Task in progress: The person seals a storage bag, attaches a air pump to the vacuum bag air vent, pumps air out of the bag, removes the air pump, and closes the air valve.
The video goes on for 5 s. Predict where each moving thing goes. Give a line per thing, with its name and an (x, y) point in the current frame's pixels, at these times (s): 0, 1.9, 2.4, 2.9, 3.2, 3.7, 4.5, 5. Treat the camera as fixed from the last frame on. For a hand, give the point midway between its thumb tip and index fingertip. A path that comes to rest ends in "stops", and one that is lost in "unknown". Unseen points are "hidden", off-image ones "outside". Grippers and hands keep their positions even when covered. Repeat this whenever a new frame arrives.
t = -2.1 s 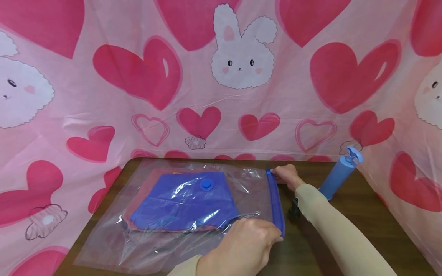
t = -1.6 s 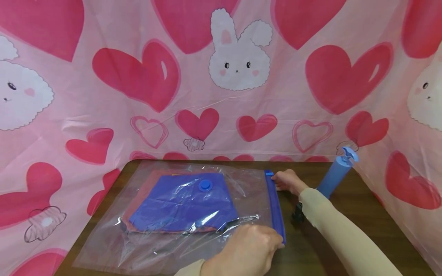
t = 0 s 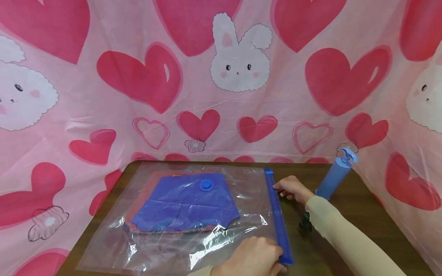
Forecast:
clear vacuum storage bag with clothes: (192, 209) (198, 209) (201, 209) (202, 210) (207, 210) (210, 210) (215, 210) (216, 210)
right hand: (276, 191) (283, 198) (285, 201) (287, 200) (291, 200) (295, 200) (299, 199) (301, 198)

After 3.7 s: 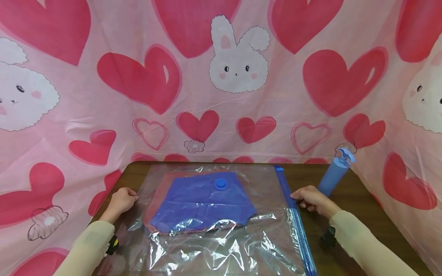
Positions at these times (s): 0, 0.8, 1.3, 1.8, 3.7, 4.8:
right hand: (294, 200) (298, 199) (300, 198) (300, 199) (275, 189) (230, 183)

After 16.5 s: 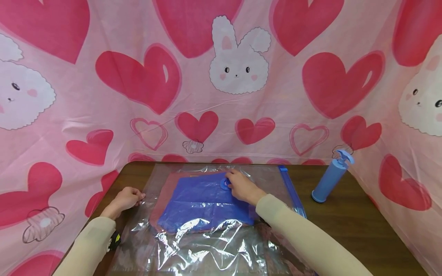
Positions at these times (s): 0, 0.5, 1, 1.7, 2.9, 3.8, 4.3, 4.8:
round blue valve cap: (229, 181) (235, 180) (240, 182) (254, 188) (279, 198) (300, 207) (314, 215) (322, 222)
right hand: (227, 183) (231, 183) (237, 185) (251, 189) (276, 200) (297, 209) (311, 216) (320, 224)

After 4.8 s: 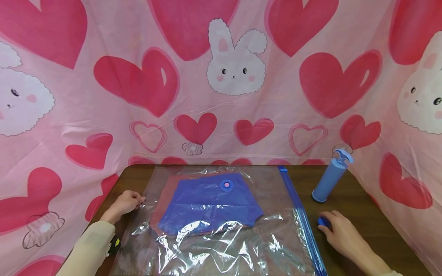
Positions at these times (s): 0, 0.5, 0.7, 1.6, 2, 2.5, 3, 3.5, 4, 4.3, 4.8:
round blue valve cap: (323, 222) (328, 228) stops
blue hand air pump: (331, 176) (331, 176) (331, 176) (331, 176) (331, 176) (331, 175) (331, 176) (331, 176) (329, 173) (326, 170) (316, 166)
right hand: (321, 225) (326, 231) (326, 232) (333, 215) (341, 188) (336, 180) (330, 180) (330, 180) (328, 176) (324, 173) (314, 171)

